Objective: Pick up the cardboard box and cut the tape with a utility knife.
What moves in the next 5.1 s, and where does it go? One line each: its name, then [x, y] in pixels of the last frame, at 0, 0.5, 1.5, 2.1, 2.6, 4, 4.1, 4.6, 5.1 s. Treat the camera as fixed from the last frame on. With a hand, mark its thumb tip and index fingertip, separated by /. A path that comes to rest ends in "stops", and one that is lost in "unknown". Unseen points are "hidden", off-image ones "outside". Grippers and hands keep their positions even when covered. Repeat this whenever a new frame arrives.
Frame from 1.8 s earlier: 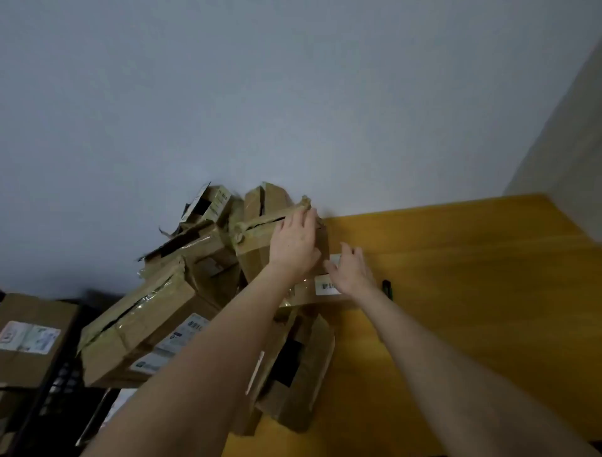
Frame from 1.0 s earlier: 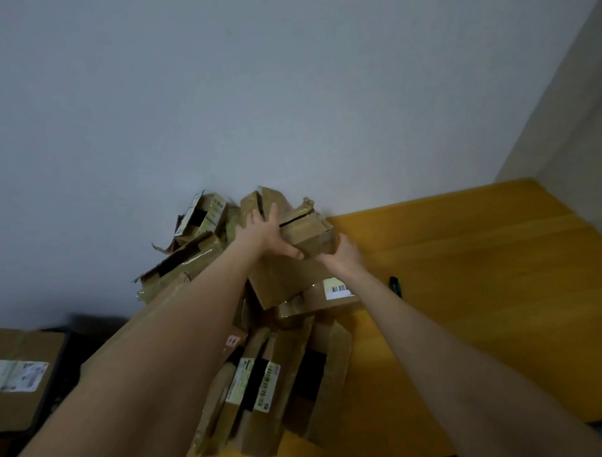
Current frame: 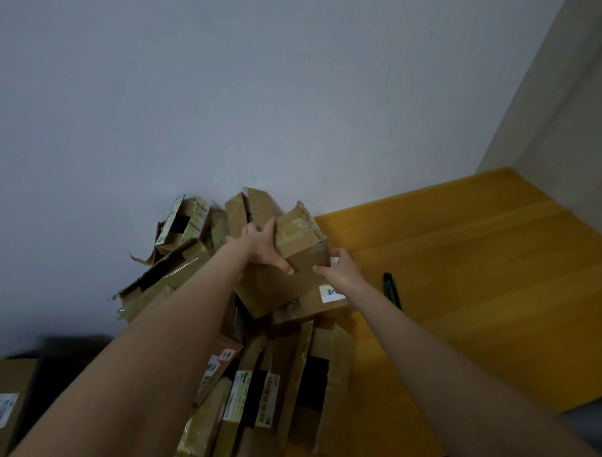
small taped cardboard box: [282, 262] [305, 196] [407, 239] [468, 283] [462, 285] [472, 291] stops
green and black utility knife: [393, 298] [393, 298] [393, 298] [393, 298] [393, 298] [428, 252] [431, 253] [450, 247] [455, 251]
left hand: [291, 271]/[270, 215] [291, 185]/[278, 192] [410, 243]/[380, 209] [465, 279]/[445, 260] [412, 307]/[385, 287] [435, 242]/[426, 241] [437, 243]/[433, 243] [457, 242]/[448, 240] [463, 248]/[453, 246]
right hand: [313, 265]/[327, 252] [342, 199]/[335, 219] [412, 240]/[430, 226] [473, 286]/[476, 267] [438, 253]/[436, 231] [448, 275]/[429, 259] [453, 275]/[433, 261] [475, 262]/[458, 268] [487, 246]/[474, 266]

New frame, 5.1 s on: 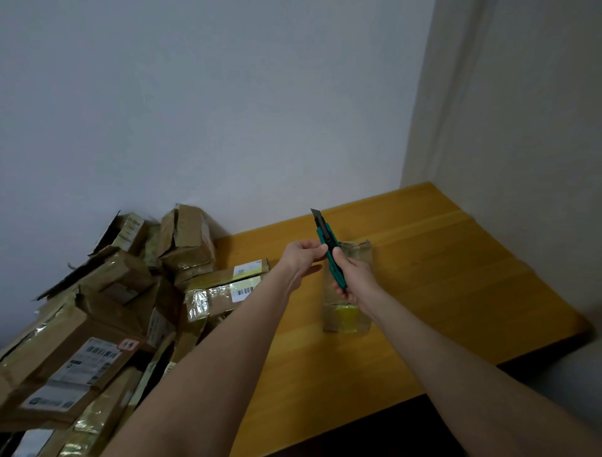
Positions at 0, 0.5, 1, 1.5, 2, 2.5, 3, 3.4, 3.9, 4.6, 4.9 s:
small taped cardboard box: [348, 287] [348, 287] [331, 283] [314, 307] [312, 311] [312, 313] [314, 322] [319, 327] [313, 322] [324, 320] [311, 310]
green and black utility knife: [331, 253] [368, 249] [354, 257] [335, 273] [326, 275] [334, 293] [332, 321] [336, 332] [340, 350] [345, 296] [346, 289]
left hand: [326, 249]/[324, 248] [324, 251]/[308, 240] [319, 279]/[303, 280] [293, 301]/[276, 293] [299, 282]/[276, 251] [296, 282]/[285, 267] [300, 290]/[288, 275] [301, 288]/[297, 278] [293, 286]/[287, 277] [305, 298]/[283, 269] [303, 298]/[285, 280]
right hand: [335, 246]/[329, 263] [364, 242]/[363, 260] [351, 249]/[349, 264] [331, 270]/[330, 288] [325, 285]/[324, 283] [329, 291]/[333, 293] [325, 326]/[325, 300] [330, 332]/[326, 317] [329, 349]/[328, 331] [336, 298]/[341, 303] [337, 291]/[341, 291]

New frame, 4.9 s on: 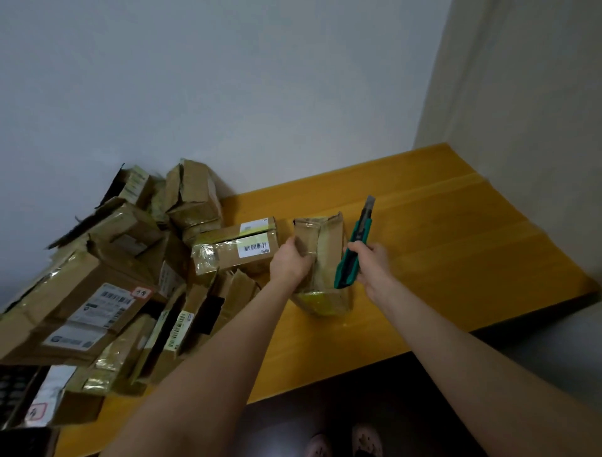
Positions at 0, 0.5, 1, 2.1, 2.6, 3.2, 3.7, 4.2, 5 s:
small taped cardboard box: [321, 264] [335, 271] [331, 241] [320, 276] [315, 278] [319, 277] [316, 277] [324, 286] [316, 290]
green and black utility knife: [355, 246] [369, 255] [389, 226] [377, 268] [373, 282] [378, 269] [373, 282] [377, 244] [352, 261]
left hand: [312, 253]/[294, 236] [355, 281]/[309, 241] [335, 271]/[336, 203] [338, 295]/[322, 241] [338, 293]/[321, 245] [338, 295]/[321, 244] [338, 295]/[321, 248] [333, 305]/[339, 249] [305, 288]/[303, 283]
right hand: [348, 246]/[351, 246] [365, 252]/[363, 255] [386, 221]/[385, 224] [372, 267]/[375, 260] [366, 274]/[372, 276] [369, 262]/[373, 257] [361, 271]/[371, 275] [371, 236]/[376, 249] [347, 249]/[347, 258]

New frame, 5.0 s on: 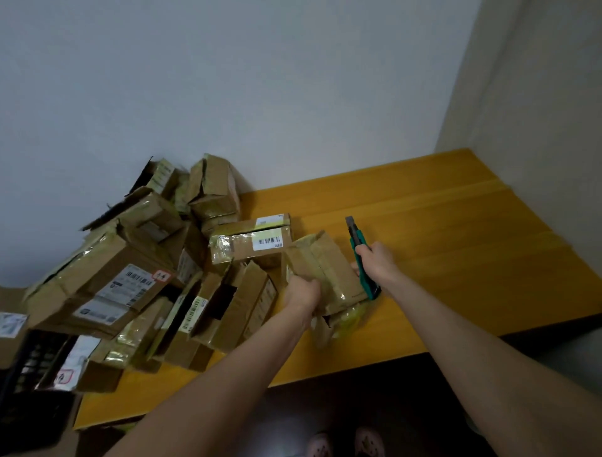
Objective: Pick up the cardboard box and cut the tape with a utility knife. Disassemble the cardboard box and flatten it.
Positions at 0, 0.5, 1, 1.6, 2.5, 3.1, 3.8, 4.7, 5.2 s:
small taped cardboard box: [325, 285] [338, 253] [340, 252] [328, 256] [327, 259] [327, 262] [328, 259] [328, 262] [332, 266]
green and black utility knife: [363, 259] [371, 278] [401, 245] [387, 254] [386, 265] [384, 274] [391, 258] [365, 310] [365, 310]
left hand: [315, 282]/[313, 278] [353, 279]/[317, 230] [332, 287]/[332, 227] [339, 282]/[327, 224] [340, 286]/[328, 229] [339, 287]/[330, 231] [348, 266]/[317, 221] [325, 263]/[305, 248] [322, 268]/[303, 243]
right hand: [359, 247]/[358, 256] [373, 267]/[363, 271] [401, 235]/[394, 247] [385, 242]/[383, 253] [391, 262]/[385, 266] [389, 270]/[385, 281] [391, 241]/[401, 241] [356, 245]/[361, 257] [353, 274]/[354, 275]

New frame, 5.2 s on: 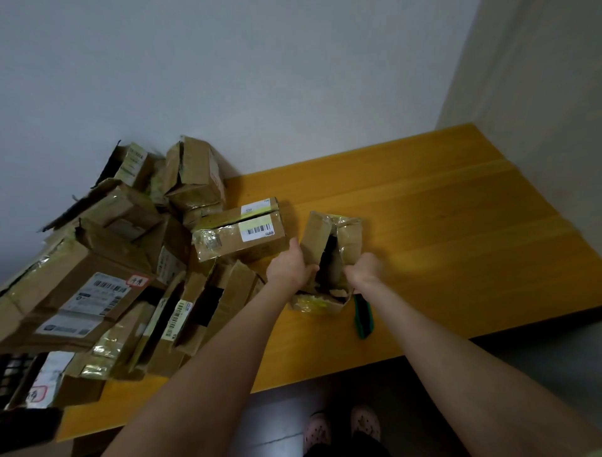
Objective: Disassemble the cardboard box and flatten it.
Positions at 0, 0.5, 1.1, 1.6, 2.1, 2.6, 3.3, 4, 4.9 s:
small taped cardboard box: [326, 263] [322, 264] [339, 263] [328, 263] [316, 256] [325, 258] [321, 258] [318, 264] [309, 243]
left hand: [316, 265]/[294, 238] [306, 242]/[294, 234] [320, 232]/[313, 247] [309, 235]/[304, 243] [292, 232]/[288, 237] [306, 230]/[308, 225] [282, 223]/[281, 223] [298, 217]/[300, 212] [288, 235]/[225, 204]
right hand: [349, 270]/[350, 273] [340, 268]/[346, 275] [332, 256]/[386, 240] [349, 249]/[357, 266] [361, 253]/[351, 255] [358, 238]/[376, 240] [375, 233]/[385, 228] [359, 221]/[361, 231] [364, 225]/[361, 230]

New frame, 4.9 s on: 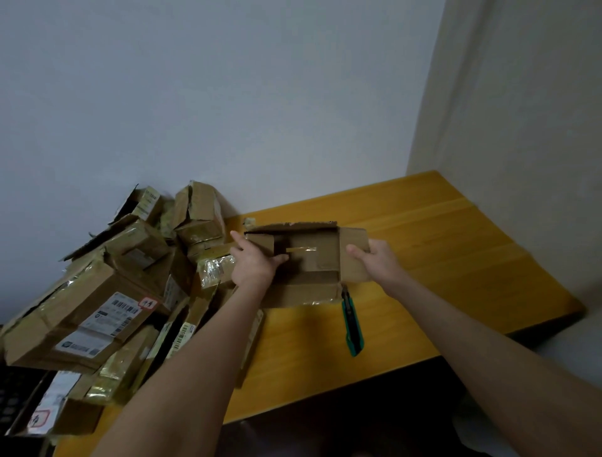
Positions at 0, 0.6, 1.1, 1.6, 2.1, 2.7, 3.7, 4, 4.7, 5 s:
small taped cardboard box: [303, 263] [319, 261] [306, 257] [322, 268] [321, 265] [309, 272] [324, 265] [321, 264] [327, 265] [315, 266]
left hand: [284, 258]/[231, 233] [258, 235]/[277, 244] [270, 247]/[276, 256] [267, 224]/[287, 246] [297, 251]/[280, 245] [311, 272]/[301, 224] [318, 215]/[311, 232] [299, 215]/[295, 226] [320, 218]/[317, 230] [309, 214]/[302, 211]
right hand: [347, 245]/[345, 250] [372, 255]/[370, 250] [369, 247]/[355, 253] [348, 276]/[354, 248] [342, 265]/[356, 242] [337, 268]/[340, 256] [334, 254]/[368, 223] [353, 263]/[375, 236] [345, 249]/[376, 211] [362, 228]/[362, 243]

